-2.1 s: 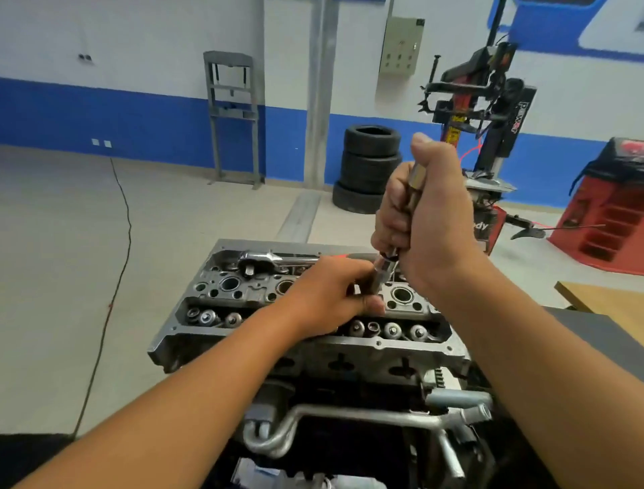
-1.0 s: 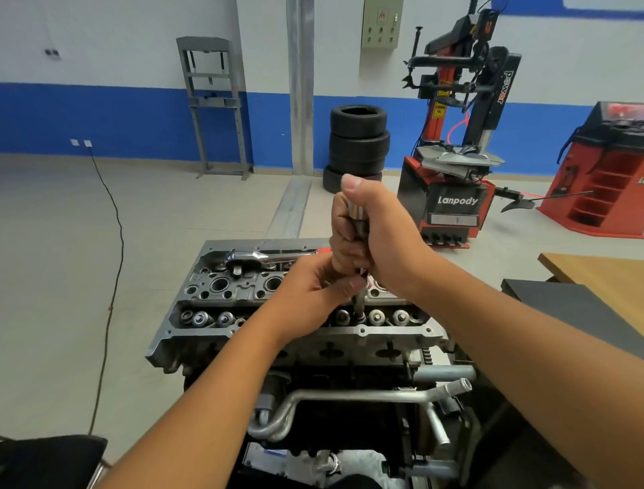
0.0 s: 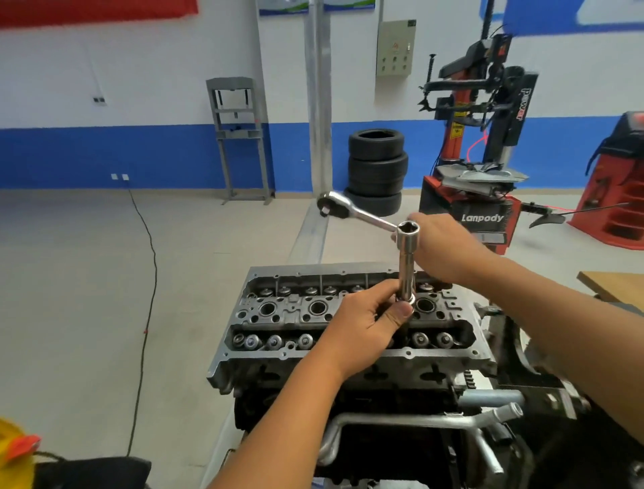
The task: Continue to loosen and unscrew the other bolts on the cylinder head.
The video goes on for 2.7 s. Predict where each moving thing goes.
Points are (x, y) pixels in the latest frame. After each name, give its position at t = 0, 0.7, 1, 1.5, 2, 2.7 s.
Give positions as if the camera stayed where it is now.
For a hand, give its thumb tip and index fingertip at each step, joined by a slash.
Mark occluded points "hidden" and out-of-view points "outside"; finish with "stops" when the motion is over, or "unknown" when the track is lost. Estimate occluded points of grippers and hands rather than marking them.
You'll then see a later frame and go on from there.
chrome socket extension with spline bit: (406, 280) (416, 280) (420, 276) (439, 273) (434, 268) (433, 274)
ratchet wrench with red handle: (397, 229) (532, 250) (531, 239) (605, 210) (629, 250) (605, 228)
left hand: (413, 297)/(420, 299) (420, 225)/(436, 225) (429, 224)/(451, 230) (461, 221)/(466, 239) (451, 234)/(457, 232) (448, 235)/(452, 241)
right hand: (395, 232)/(409, 244) (495, 192)/(508, 173) (456, 221)/(461, 198) (494, 228)/(471, 199) (474, 205)/(459, 180) (475, 202)/(464, 181)

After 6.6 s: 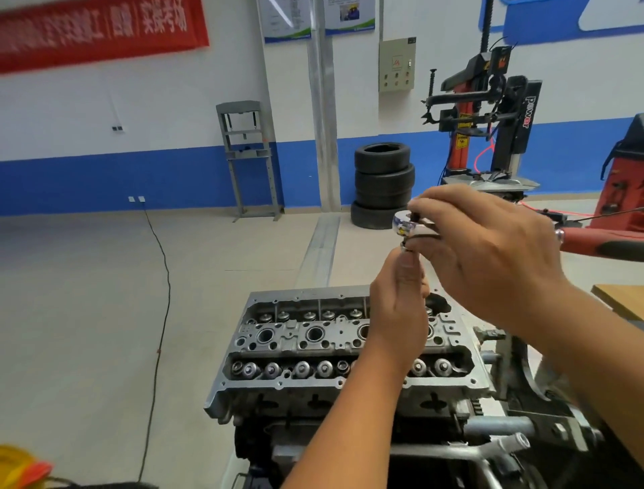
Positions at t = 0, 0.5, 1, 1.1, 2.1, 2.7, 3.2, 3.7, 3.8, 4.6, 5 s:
chrome socket extension with spline bit: (404, 297) (375, 305) (378, 309) (378, 305) (397, 307) (405, 294) (398, 292) stops
ratchet wrench with red handle: (533, 235) (530, 199) (425, 287) (412, 298) (426, 303) stops
left hand: (402, 254)/(419, 270) (377, 260)/(397, 287) (381, 268)/(398, 288) (384, 269)/(401, 284) (402, 325)/(409, 307) (400, 330)/(401, 306) (400, 324)/(403, 301) (404, 320)/(409, 301) (400, 317)/(415, 300) (407, 325)/(406, 307) (404, 326)/(399, 309)
right hand: (419, 224)/(419, 204) (415, 170)/(426, 180) unknown

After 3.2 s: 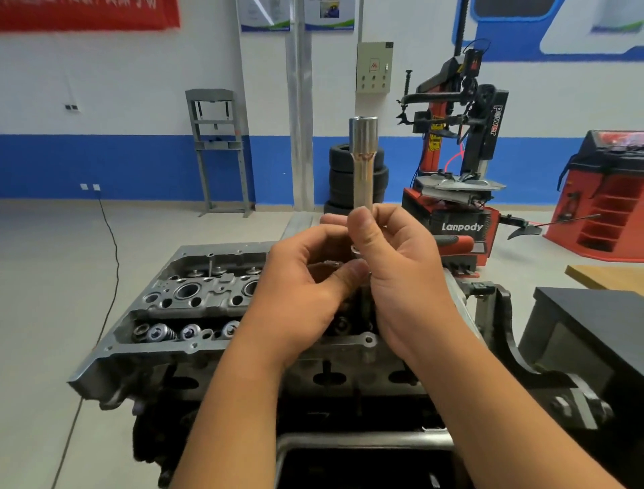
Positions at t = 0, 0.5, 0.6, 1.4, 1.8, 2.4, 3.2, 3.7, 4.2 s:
left hand: (364, 261)/(370, 231) (370, 257)/(378, 231) (366, 252)/(386, 230) (374, 265)/(373, 239) (371, 266)/(364, 240) (373, 265)/(377, 233) (368, 268)/(358, 246) (365, 262)/(367, 239) (366, 263)/(370, 236)
right hand: (357, 209)/(348, 222) (365, 200)/(342, 219) (377, 197)/(341, 219) (357, 214)/(345, 222) (354, 210)/(344, 222) (375, 200)/(342, 221) (346, 219)/(335, 227) (360, 213)/(347, 219) (372, 204)/(345, 219)

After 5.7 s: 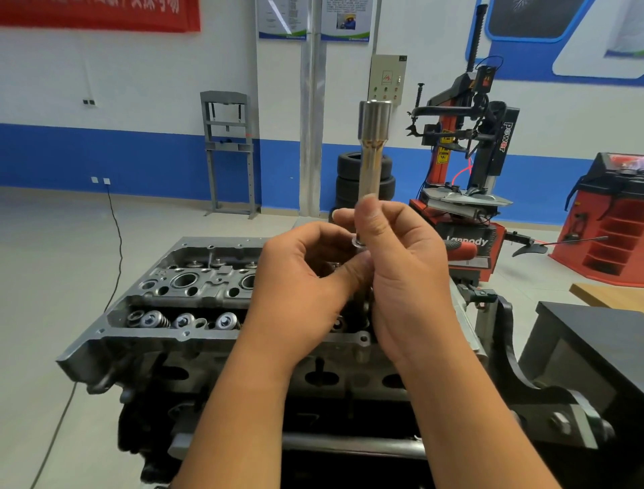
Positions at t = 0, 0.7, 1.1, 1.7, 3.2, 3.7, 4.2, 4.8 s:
left hand: (373, 257)/(366, 238) (366, 255)/(378, 240) (365, 253)/(382, 239) (376, 255)/(370, 237) (373, 257)/(376, 235) (372, 258)/(366, 236) (373, 252)/(376, 232) (370, 257)/(376, 236)
right hand: (363, 202)/(346, 218) (383, 192)/(345, 217) (380, 196)/(342, 219) (375, 201)/(352, 217) (380, 195)/(347, 218) (368, 202)/(352, 216) (376, 197)/(342, 216) (378, 194)/(347, 214)

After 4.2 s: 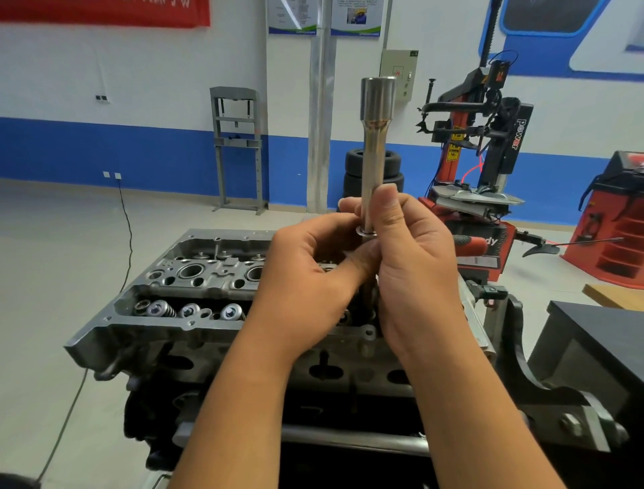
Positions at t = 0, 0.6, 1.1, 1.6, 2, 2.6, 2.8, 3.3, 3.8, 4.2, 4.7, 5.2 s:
chrome socket extension with spline bit: (371, 192) (380, 189) (388, 189) (391, 188) (384, 186) (387, 185) (378, 184) (395, 183) (392, 183) (387, 181) (398, 182) (395, 181)
left hand: (380, 244)/(383, 224) (377, 250)/(383, 228) (379, 252)/(373, 228) (376, 253)/(379, 218) (380, 255)/(378, 225) (380, 262)/(391, 236) (380, 263)/(383, 230) (385, 264)/(387, 231) (382, 257)/(392, 233) (383, 254)/(390, 233) (379, 247)/(400, 230) (386, 253)/(401, 235)
right hand: (384, 187)/(349, 207) (387, 184)/(354, 205) (374, 191)/(358, 207) (391, 187)/(358, 209) (373, 194)/(359, 204) (392, 186)/(357, 204) (375, 196)/(361, 204) (375, 197)/(369, 199) (380, 193)/(373, 206) (378, 191)/(369, 204) (404, 181)/(369, 205) (404, 182)/(363, 206)

